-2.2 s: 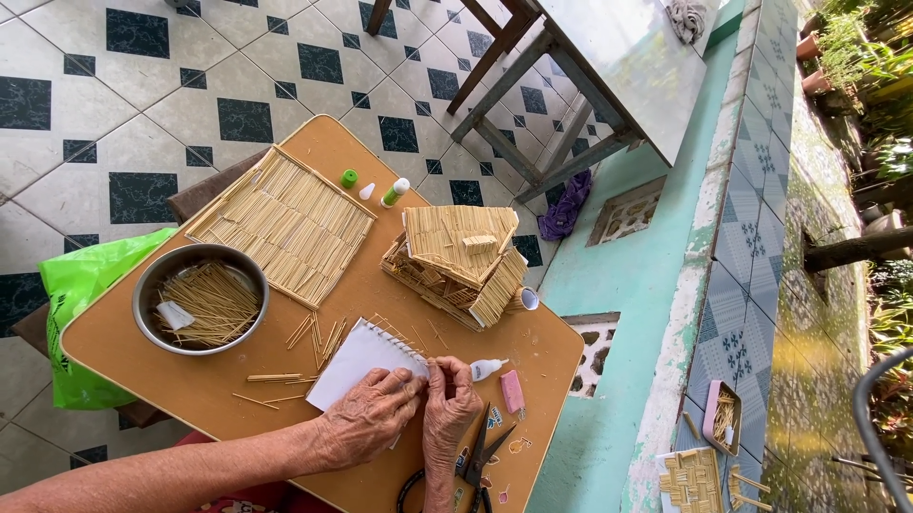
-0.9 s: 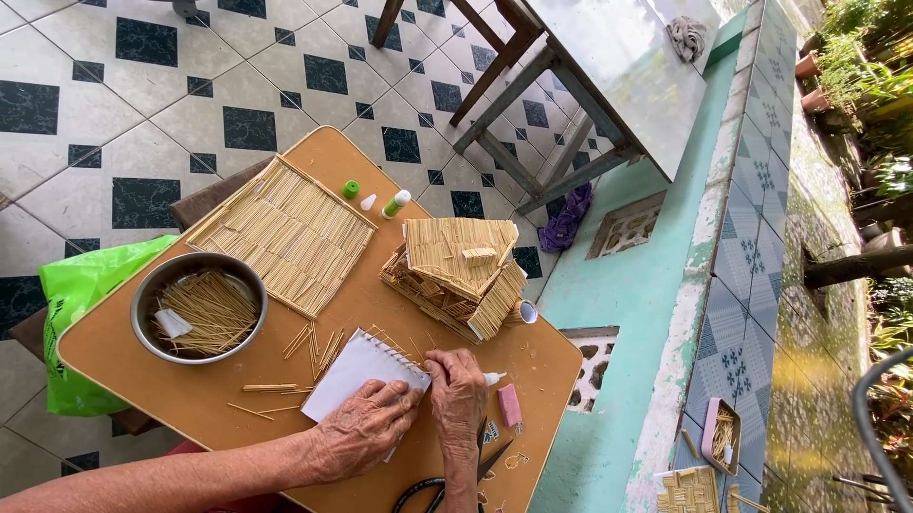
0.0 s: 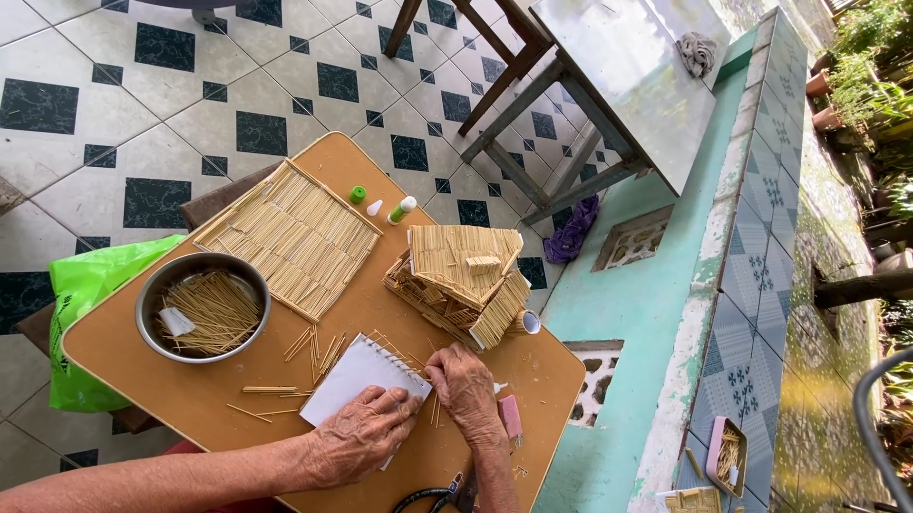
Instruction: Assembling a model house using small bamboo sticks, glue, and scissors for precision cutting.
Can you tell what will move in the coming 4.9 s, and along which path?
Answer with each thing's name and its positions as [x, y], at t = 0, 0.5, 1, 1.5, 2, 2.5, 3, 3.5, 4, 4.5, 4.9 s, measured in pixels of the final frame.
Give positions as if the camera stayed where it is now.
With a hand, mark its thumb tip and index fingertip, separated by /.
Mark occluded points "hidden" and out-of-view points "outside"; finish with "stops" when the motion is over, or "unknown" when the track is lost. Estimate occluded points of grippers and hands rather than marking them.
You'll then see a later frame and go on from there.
white notepad paper: [357, 379] [359, 380] [358, 378] [367, 417] stops
left hand: [393, 442]/[417, 410] [394, 446]/[417, 413] [392, 449]/[417, 413] [408, 430]/[425, 424] [419, 453]/[420, 457] [420, 450]/[424, 464] [451, 375]/[445, 382] [436, 379]/[428, 382] [438, 373]/[424, 377] [433, 369]/[427, 369] [431, 370]/[433, 367]
right hand: [429, 368]/[434, 368] [436, 366]/[437, 369] [442, 371]/[442, 369] [468, 418]/[461, 420] [437, 458]/[434, 461] [433, 453]/[429, 454] [454, 410]/[453, 410] [439, 392]/[442, 392] stops

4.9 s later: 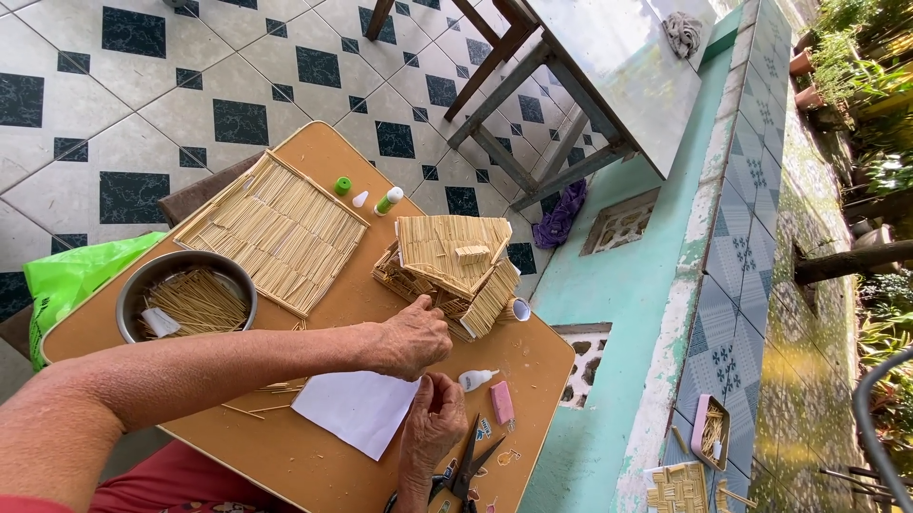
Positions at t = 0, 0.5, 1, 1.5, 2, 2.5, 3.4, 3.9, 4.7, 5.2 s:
left hand: [421, 359]/[423, 356] [421, 370]/[424, 363] [420, 363]/[426, 355] [420, 359]/[417, 348] [416, 353]/[409, 351] [407, 350]/[408, 354] [390, 348]/[392, 357] [380, 348]/[384, 361] [386, 350]/[371, 356] [383, 352]/[368, 357]
right hand: [426, 377]/[429, 377] [428, 377]/[429, 377] [425, 377]/[427, 372] [418, 367]/[422, 362] [417, 366]/[419, 364] [417, 369]/[421, 365] [405, 364]/[409, 360] [401, 367]/[403, 364] [396, 362]/[400, 360] [392, 361]/[395, 356]

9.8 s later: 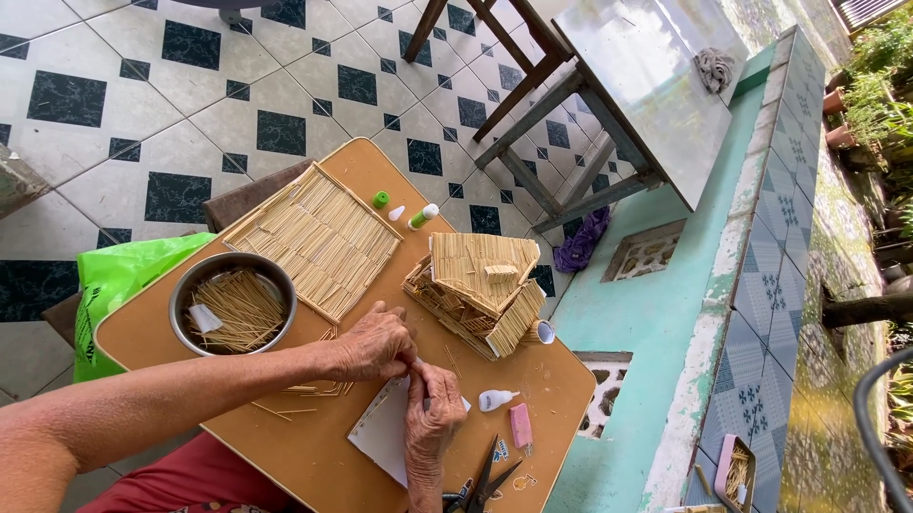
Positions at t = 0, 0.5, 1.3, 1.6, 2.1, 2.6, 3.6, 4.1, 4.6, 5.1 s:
white notepad paper: [387, 427] [394, 421] [422, 405] [424, 403] [414, 402] [401, 411] [427, 406] stops
right hand: [415, 368]/[416, 362] [422, 376]/[431, 355] [392, 454]/[401, 427] [400, 457]/[405, 429] [429, 397]/[430, 387] [411, 365]/[412, 360] unknown

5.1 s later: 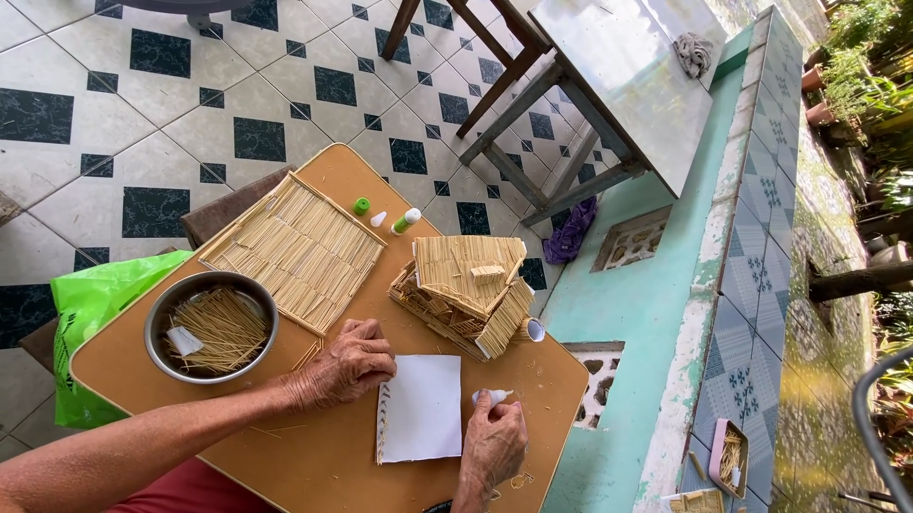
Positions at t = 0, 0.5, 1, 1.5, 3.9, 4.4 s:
white notepad paper: [421, 408] [420, 409] [396, 413] [395, 414] [415, 410] [421, 408]
black scissors: [442, 507] [442, 507] [442, 507] [442, 507] [449, 467] [436, 439]
right hand: [485, 392]/[488, 415] [494, 395]/[504, 411] [393, 370]/[399, 377] [398, 369]/[403, 380] [471, 488]/[476, 474] [462, 465]/[462, 436]

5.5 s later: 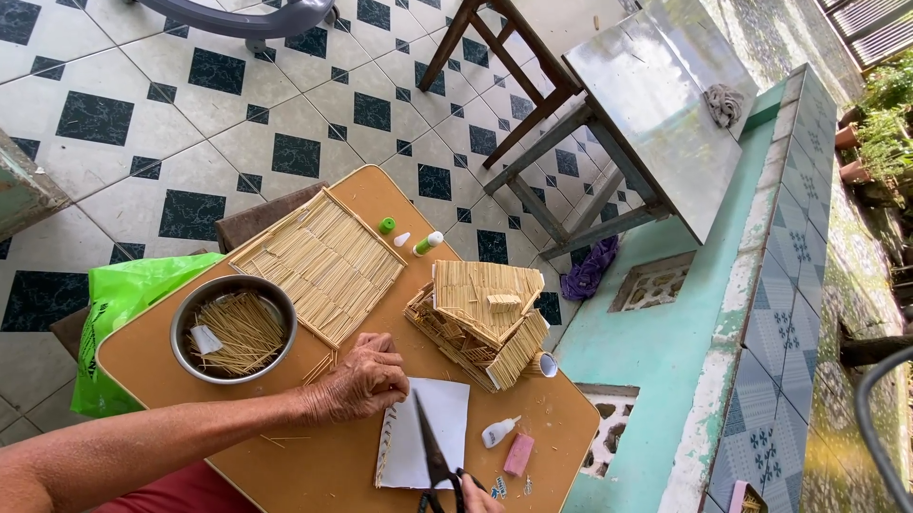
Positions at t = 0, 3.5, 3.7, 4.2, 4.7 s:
black scissors: [437, 466] [439, 492] stops
small white glue bottle: [498, 432] [498, 432] [498, 432] [502, 422] [440, 420]
right hand: [446, 492]/[466, 471] [461, 504]/[468, 501] [494, 453]/[500, 454] [499, 426]/[497, 447] [449, 431]/[453, 419]

